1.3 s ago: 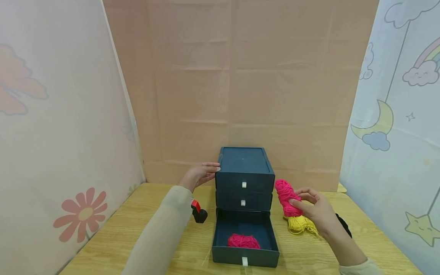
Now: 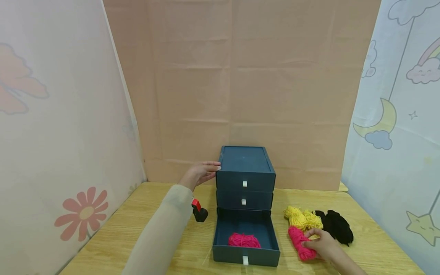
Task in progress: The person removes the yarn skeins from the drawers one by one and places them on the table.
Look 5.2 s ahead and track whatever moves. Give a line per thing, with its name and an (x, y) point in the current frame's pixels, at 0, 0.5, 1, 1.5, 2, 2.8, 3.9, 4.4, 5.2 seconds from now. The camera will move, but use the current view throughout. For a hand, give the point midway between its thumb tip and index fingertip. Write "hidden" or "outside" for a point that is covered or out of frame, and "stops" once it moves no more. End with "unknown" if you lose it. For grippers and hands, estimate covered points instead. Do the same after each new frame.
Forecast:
right hand: (309, 246) (309, 247) (308, 246) (308, 246) (307, 245) (311, 240) (273, 206) (249, 224) (246, 243)

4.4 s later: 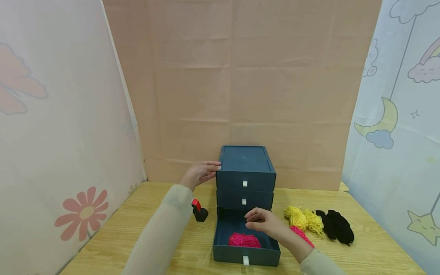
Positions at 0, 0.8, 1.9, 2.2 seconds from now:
plump pink yarn skein: (245, 242) (245, 242) (246, 238) (250, 218)
right hand: (250, 224) (246, 243) (251, 239) (254, 220)

